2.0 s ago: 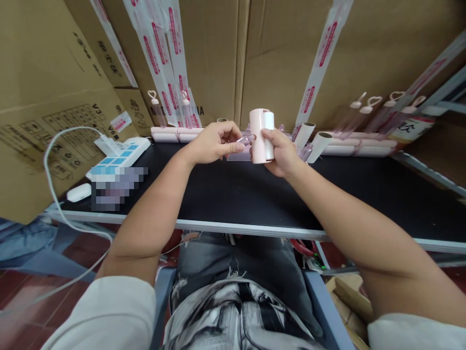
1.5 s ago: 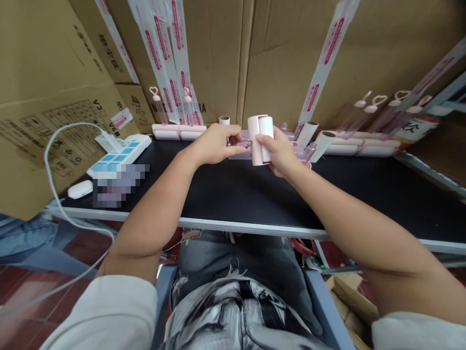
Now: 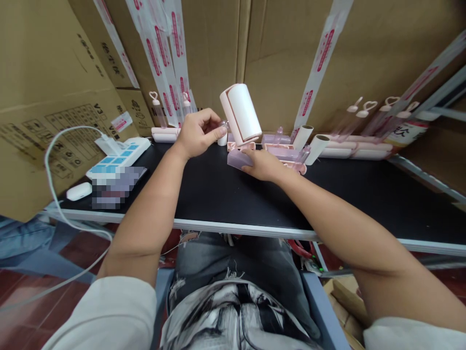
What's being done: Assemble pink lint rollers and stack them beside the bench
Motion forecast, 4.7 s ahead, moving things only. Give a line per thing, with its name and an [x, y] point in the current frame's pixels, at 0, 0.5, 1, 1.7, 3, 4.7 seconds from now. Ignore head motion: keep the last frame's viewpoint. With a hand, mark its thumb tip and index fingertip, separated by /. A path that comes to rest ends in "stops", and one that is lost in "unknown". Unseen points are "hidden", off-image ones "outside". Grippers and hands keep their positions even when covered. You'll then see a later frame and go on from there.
pink roller head with white roll: [241, 114] [241, 123] [241, 126] [243, 128] [245, 139] [370, 157]
translucent handle with heart loop: [223, 127] [224, 133] [225, 135] [226, 137] [232, 143] [407, 131]
translucent purple roller cover: [239, 160] [264, 117] [260, 120] [260, 122] [252, 136] hidden
left hand: [232, 131]/[217, 130] [229, 138]/[220, 134] [229, 141]/[222, 138] [231, 142]/[223, 139] [235, 150]/[230, 148] [240, 135]/[241, 141]
right hand: [242, 170]/[239, 153] [268, 120]/[270, 117] [264, 127]/[265, 112] [263, 127]/[263, 112] [240, 151]/[250, 121] unknown

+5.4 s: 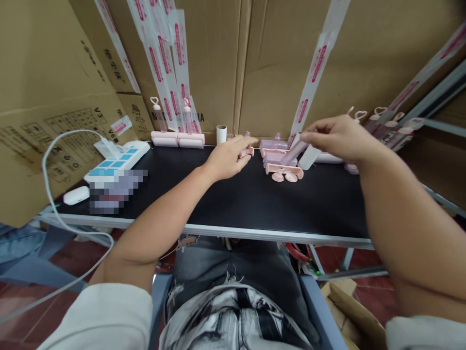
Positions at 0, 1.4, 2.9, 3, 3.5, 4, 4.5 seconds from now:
translucent purple handle tube: [293, 153] [252, 166] [249, 143] [242, 143] [242, 175] [242, 175] [239, 178]
pink heart loop cap: hidden [267, 163] [267, 153] [255, 163] hidden hidden hidden
white adhesive paper roll: [309, 157] [309, 157] [309, 157] [309, 157] [309, 157] [317, 142] [260, 156]
left hand: [249, 157]/[257, 147] [260, 171]/[252, 171] [250, 134]/[246, 135] [242, 126]/[243, 133] [245, 184]/[243, 178] [246, 181]/[247, 165] [260, 158]/[253, 145]
right hand: [291, 140]/[302, 148] [264, 167]/[270, 164] [267, 152]/[263, 156] [267, 153]/[265, 153] [301, 142]/[302, 141] [321, 131]/[327, 125] [268, 148]/[272, 161]

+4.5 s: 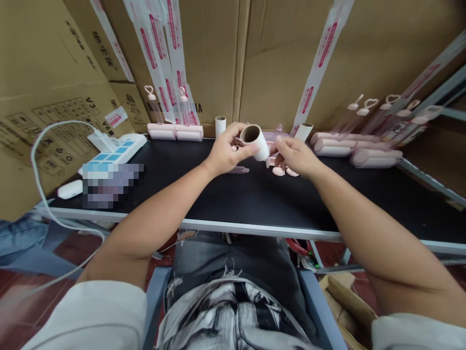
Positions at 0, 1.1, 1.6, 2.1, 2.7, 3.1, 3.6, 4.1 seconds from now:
white adhesive paper roll: [256, 142] [237, 147] [247, 154] [246, 153] [246, 148] [239, 149] [234, 144] [237, 139]
round pink end cap: [279, 171] [269, 169] [265, 154] [262, 150] [256, 144] [242, 130] [233, 126] hidden
round pink end cap: [292, 172] [292, 172] [292, 172] [292, 172] [292, 172] [292, 172] [290, 182] [264, 173]
left hand: [260, 150]/[252, 136] [260, 154]/[251, 143] [264, 166]/[257, 154] [264, 163]/[255, 153] [260, 155]/[251, 144] [250, 133]/[241, 131] [243, 124]/[230, 129] [234, 114]/[231, 126]
right hand: [268, 140]/[273, 153] [265, 171]/[262, 169] [262, 153]/[272, 158] [263, 155]/[264, 144] [283, 149]/[280, 140] [295, 168]/[292, 170] [284, 180]/[283, 170] [263, 179]/[274, 176]

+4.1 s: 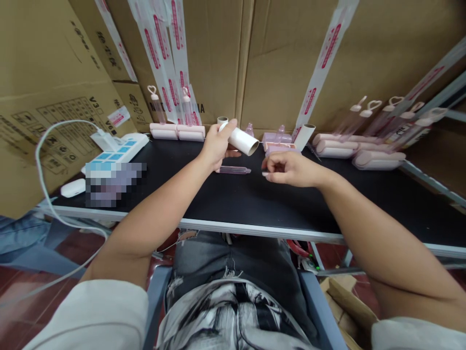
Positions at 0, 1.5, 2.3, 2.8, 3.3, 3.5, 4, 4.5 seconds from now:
white adhesive paper roll: [241, 139] [239, 128] [241, 132] [246, 138] [261, 157] [263, 159] [267, 163] [267, 166]
round pink end cap: hidden hidden [225, 118] [235, 122] hidden hidden hidden hidden
round pink end cap: [267, 174] [255, 129] [255, 146] hidden hidden hidden hidden hidden
left hand: [237, 115]/[233, 126] [223, 103]/[236, 121] [237, 104]/[235, 118] [242, 114]/[242, 127] [268, 135]/[262, 145] [271, 137]/[265, 147] [282, 147]/[270, 150] [286, 152]/[272, 154]
right hand: [266, 180]/[276, 177] [253, 172]/[246, 151] [283, 163]/[279, 157] [275, 149]/[276, 150] [279, 136]/[271, 135] [279, 136]/[270, 139] [276, 136]/[269, 141] [274, 138]/[265, 144]

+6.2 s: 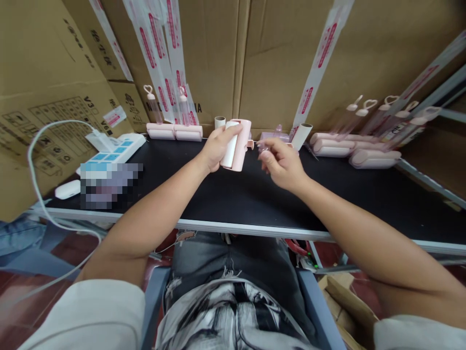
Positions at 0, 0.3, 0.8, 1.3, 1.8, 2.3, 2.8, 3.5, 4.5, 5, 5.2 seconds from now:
translucent purple handle tube: [265, 156] [253, 157] [252, 163] [258, 166] [278, 155] [250, 131] [244, 133] [248, 145] [250, 150] [269, 146] [350, 100]
pink heart loop cap: hidden hidden hidden [287, 192] [281, 175] hidden hidden hidden hidden [256, 146] [363, 73]
white adhesive paper roll: [230, 147] [233, 150] [236, 150] [243, 152] [273, 113] [267, 92] [275, 110] [276, 135] [275, 144] hidden hidden
pink roller frame: [242, 145] [244, 153] [246, 157] [249, 164] [277, 127] [261, 109] [260, 118] [264, 139] [265, 147] [282, 162] [326, 136]
translucent purple roller cover: [286, 153] [286, 153] [286, 153] [286, 153] [280, 153] [276, 153] [295, 138] [296, 129] [278, 144] [311, 149] [321, 151]
left hand: [245, 122]/[243, 133] [253, 136]/[247, 137] [254, 143]/[248, 141] [260, 150]/[252, 146] [260, 144]/[251, 140] [255, 142]/[251, 143] [252, 136]/[235, 148] [252, 150]/[236, 157] [253, 157]/[241, 161] [259, 146]/[253, 138] [244, 133]/[241, 133]
right hand: [260, 152]/[258, 148] [251, 162]/[249, 161] [248, 164]/[247, 167] [244, 165]/[251, 172] [271, 140]/[271, 144] [275, 146]/[273, 138] [294, 135]/[293, 129] [293, 129]/[289, 121] [271, 145]/[272, 130] [271, 154]/[270, 146] [328, 123]/[333, 118]

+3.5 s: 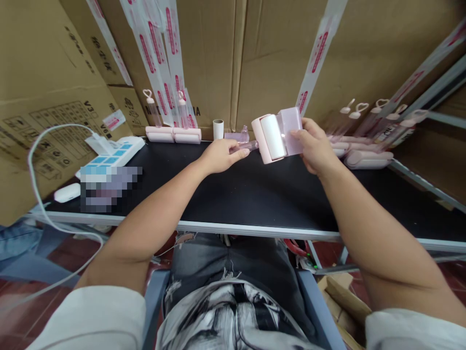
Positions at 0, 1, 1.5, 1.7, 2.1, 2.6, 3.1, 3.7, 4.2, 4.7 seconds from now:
translucent purple handle tube: [246, 147] [248, 152] [267, 148] [342, 104] [359, 124] [355, 134] stops
pink heart loop cap: hidden hidden [254, 147] [353, 78] [378, 103] [370, 118] stops
pink roller frame: [261, 141] [262, 148] [280, 163] [321, 137] [330, 146] [331, 153] [333, 153] [339, 154] stops
translucent purple roller cover: [291, 131] [274, 146] [306, 150] [316, 152] [332, 154] [331, 161] [334, 161] [339, 161] stops
pink heart loop cap: hidden hidden hidden hidden hidden hidden hidden hidden [274, 155] [251, 158]
left hand: [249, 152]/[234, 159] [251, 158]/[239, 163] [256, 148]/[251, 140] [242, 136]/[239, 136] [244, 143]/[242, 145] [247, 145]/[243, 148] [248, 146]/[245, 149] [247, 152]/[246, 153] [252, 163]/[258, 150] [251, 151]/[247, 159]
right hand: [289, 132]/[285, 123] [268, 147]/[269, 132] [269, 156]/[267, 148] [322, 125]/[327, 120] [341, 141]/[350, 137] [339, 144]/[347, 141] [318, 128]/[321, 113] [290, 140]/[290, 137] [271, 151]/[279, 154] [272, 148]/[269, 134]

